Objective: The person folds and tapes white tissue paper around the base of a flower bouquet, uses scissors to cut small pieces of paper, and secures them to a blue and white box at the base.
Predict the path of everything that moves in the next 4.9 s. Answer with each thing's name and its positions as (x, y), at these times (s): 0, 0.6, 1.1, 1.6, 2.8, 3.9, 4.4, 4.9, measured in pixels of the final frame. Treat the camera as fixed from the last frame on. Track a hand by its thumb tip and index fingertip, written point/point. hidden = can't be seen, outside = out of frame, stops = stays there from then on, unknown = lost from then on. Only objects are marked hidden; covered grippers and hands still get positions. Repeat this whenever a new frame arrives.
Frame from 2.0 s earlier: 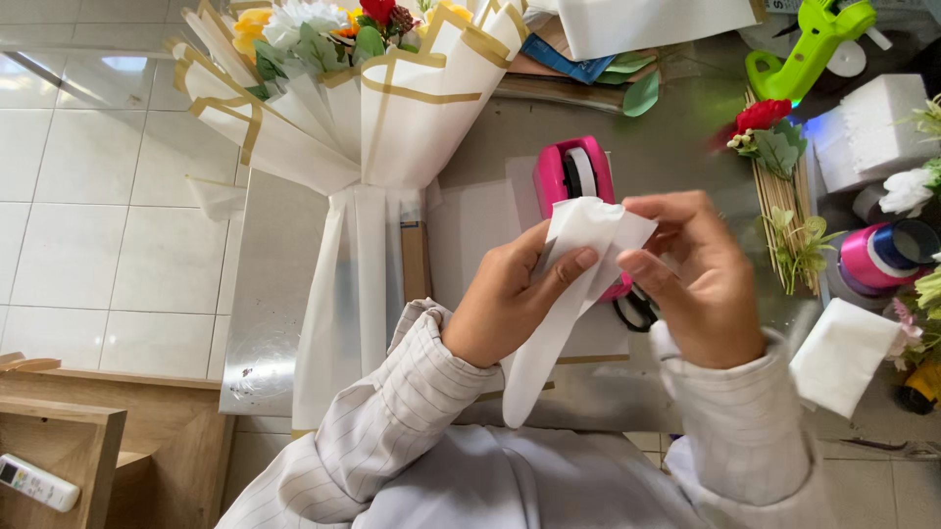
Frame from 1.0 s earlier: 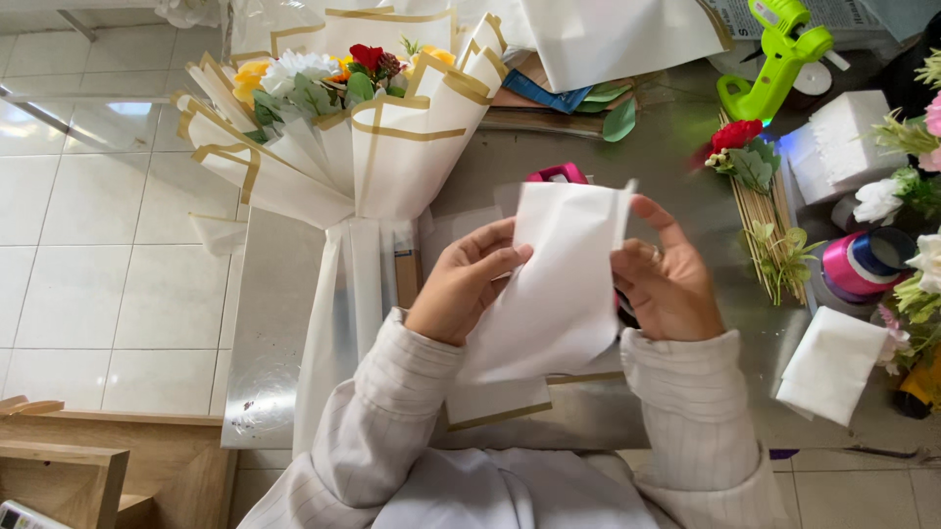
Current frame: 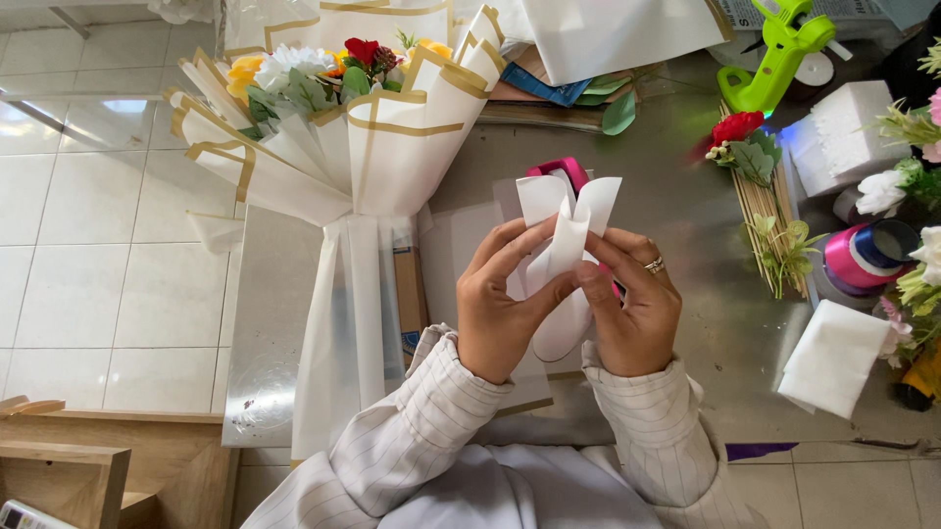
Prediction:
white gold-edged wrapping paper sheet: (562, 264) (568, 260) (558, 288) (558, 307) (557, 333) (615, 269) (543, 202) (502, 166)
left hand: (584, 271)/(555, 216) (565, 270)/(547, 232) (564, 270)/(518, 195) (572, 275)/(560, 268) (583, 300)/(563, 301) (582, 311)/(565, 244) (569, 307)/(531, 318) (557, 287)/(541, 301)
right hand: (581, 263)/(584, 235) (568, 282)/(585, 248) (578, 286)/(587, 267) (576, 286)/(600, 251) (592, 291)/(591, 267) (716, 282)/(727, 241) (583, 333)/(568, 336) (619, 273)/(632, 270)

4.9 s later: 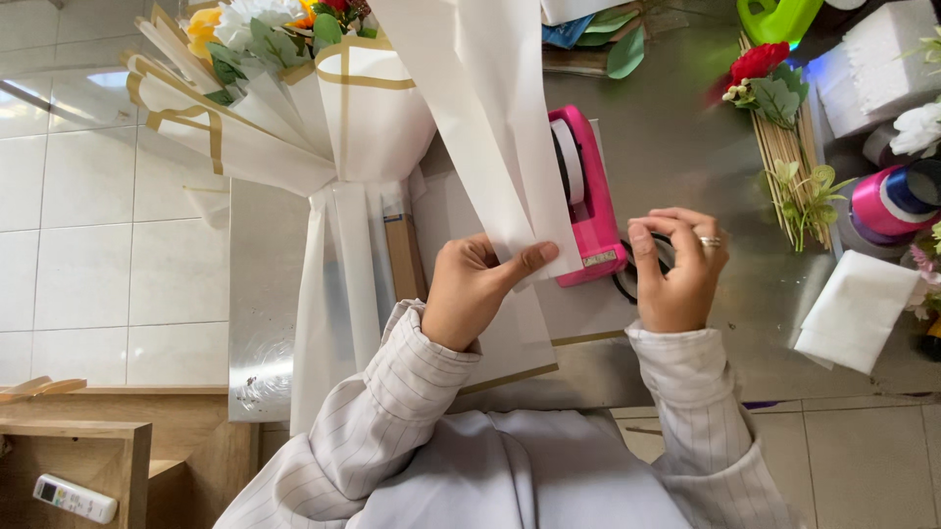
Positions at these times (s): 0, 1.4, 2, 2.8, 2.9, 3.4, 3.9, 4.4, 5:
white gold-edged wrapping paper sheet: (493, 118) (431, 113) (404, 107) (435, 111) (436, 117) (432, 120) (515, 139) (558, 162) (613, 211)
left hand: (557, 250)/(541, 266) (567, 237)/(562, 236) (540, 224)/(532, 240) (554, 229)/(545, 235) (563, 235)/(552, 240) (572, 248)/(566, 257) (582, 277)/(579, 284) (595, 296)/(577, 313) (578, 288)/(602, 325)
right hand: (625, 231)/(639, 227) (573, 259)/(578, 273) (593, 242)/(610, 241) (605, 292)/(613, 267) (615, 282)/(680, 215) (570, 261)/(660, 189) (591, 352)/(632, 302) (575, 329)/(589, 322) (587, 377)/(607, 372)

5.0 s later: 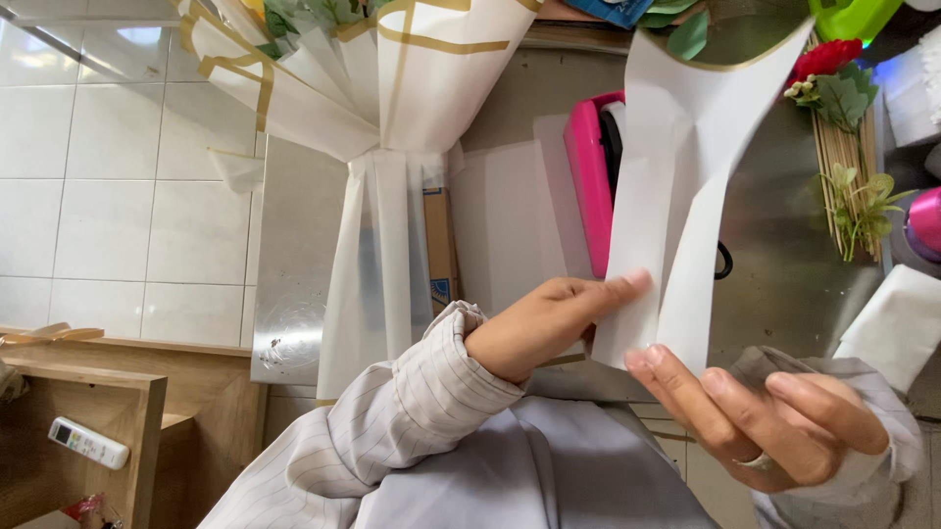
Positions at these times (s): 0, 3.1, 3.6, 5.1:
white gold-edged wrapping paper sheet: (679, 198) (746, 252) (608, 258) (688, 310)
left hand: (633, 276)/(651, 317) (515, 225)/(521, 211) (606, 298)/(644, 300) (377, 166)/(398, 139)
right hand: (631, 368)/(655, 365) (890, 150)/(919, 168) (713, 136)/(722, 145) (712, 102)/(687, 138)

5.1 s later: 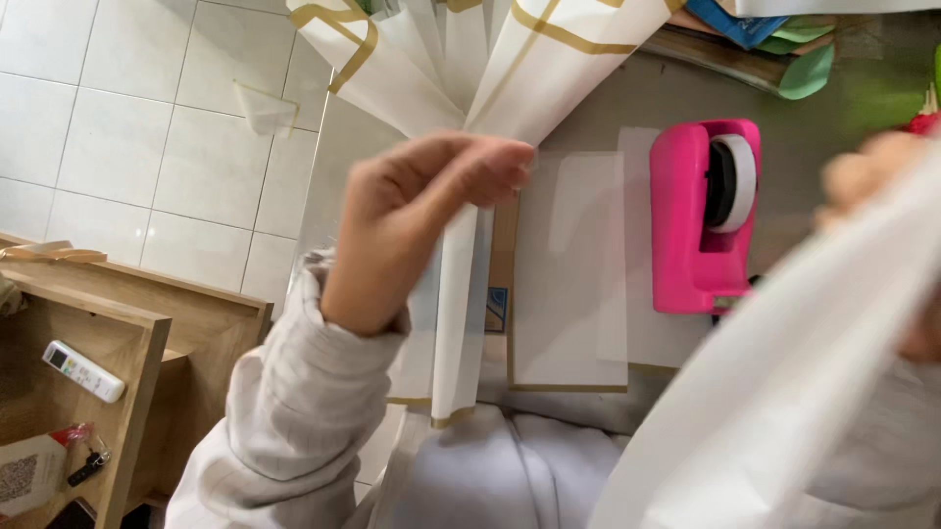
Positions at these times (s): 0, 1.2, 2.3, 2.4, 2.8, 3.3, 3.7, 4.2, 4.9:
white gold-edged wrapping paper sheet: (779, 375) (523, 255) (531, 241) (532, 249) (532, 261) (531, 269) (530, 278) (525, 270) (525, 270)
left hand: (507, 173)/(528, 143) (504, 148)/(488, 167) (502, 137)/(488, 154) (503, 139)/(487, 154) (503, 134)/(486, 148) (503, 141)/(479, 142) (502, 143)/(485, 153) stops
right hand: (869, 160)/(821, 191) (536, 162)/(528, 172) (538, 157)/(532, 165) (535, 154)/(530, 165) (538, 152)/(533, 160) (537, 178)/(550, 165) (539, 164)/(537, 179) (532, 165)/(547, 187) (561, 295)/(556, 293)

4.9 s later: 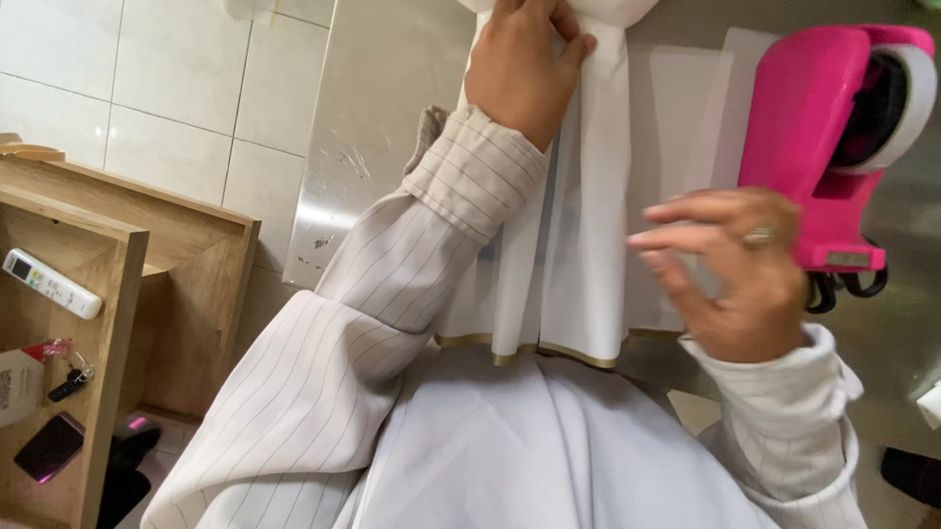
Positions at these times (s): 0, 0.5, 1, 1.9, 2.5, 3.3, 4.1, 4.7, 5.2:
white gold-edged wrapping paper sheet: (588, 206) (586, 219) (588, 220) (592, 217) (589, 211) (588, 219) (612, 210) (575, 239) (580, 235)
wrapped flower bouquet: (581, 22) (581, 22) (581, 22) (581, 22) (581, 22) (581, 22) (581, 22) outside outside
left hand: (585, 43)/(566, 42) (589, 73)/(585, 44) (595, 84)/(564, 80) (603, 89)/(592, 24) (600, 85)/(582, 44) (594, 80)/(581, 42) (622, 60)/(610, 21) (637, 36)/outside (629, 37)/outside
right hand: (664, 245)/(655, 240) (881, 222)/(876, 221) (876, 235)/(872, 243) (732, 306)/(727, 309) (574, 24)/(592, 23) (574, 22)/(628, 28) (870, 155)/(881, 167) (854, 207)/(847, 232) (796, 279)/(782, 284)

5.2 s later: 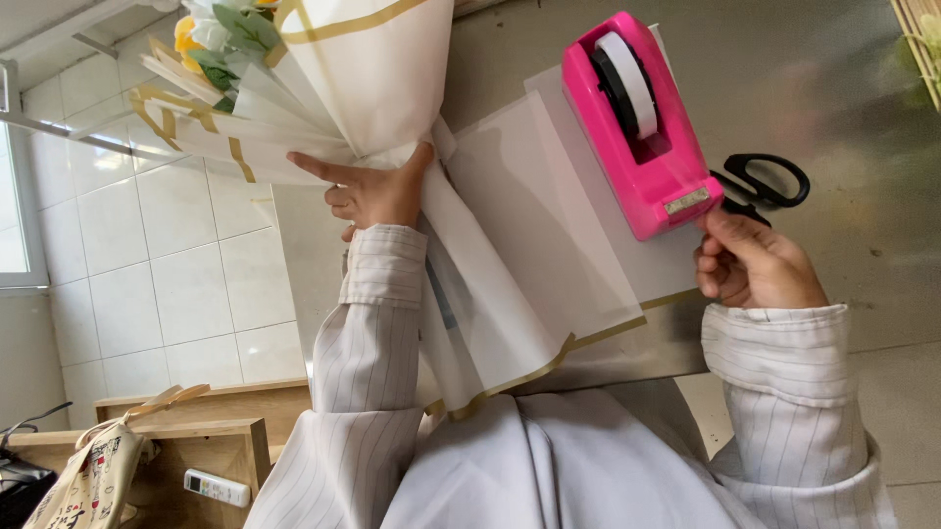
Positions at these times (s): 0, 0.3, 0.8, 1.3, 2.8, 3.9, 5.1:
white gold-edged wrapping paper sheet: (493, 287) (461, 318) (454, 326) (460, 327) (514, 229) (491, 217) hidden
wrapped flower bouquet: (360, 125) (308, 96) (256, 81) (264, 80) (255, 119) (301, 86) (385, 163)
pink tape dispenser: (640, 129) (640, 129) (640, 129) (640, 129) (640, 129) (633, 148) (835, 148)
left hand: (430, 145)/(286, 159) (386, 134)/(266, 155) (365, 140)/(253, 96) (380, 147)/(255, 103) (395, 189)/(374, 160) (330, 198)/(306, 141) (369, 260)/(304, 215)
right hand: (703, 227)/(698, 236) (588, 217)/(590, 224) (361, 127)/(383, 124) (364, 131)/(397, 122) (399, 202)/(378, 80) (590, 145)/(690, 89) (657, 222)/(696, 184)

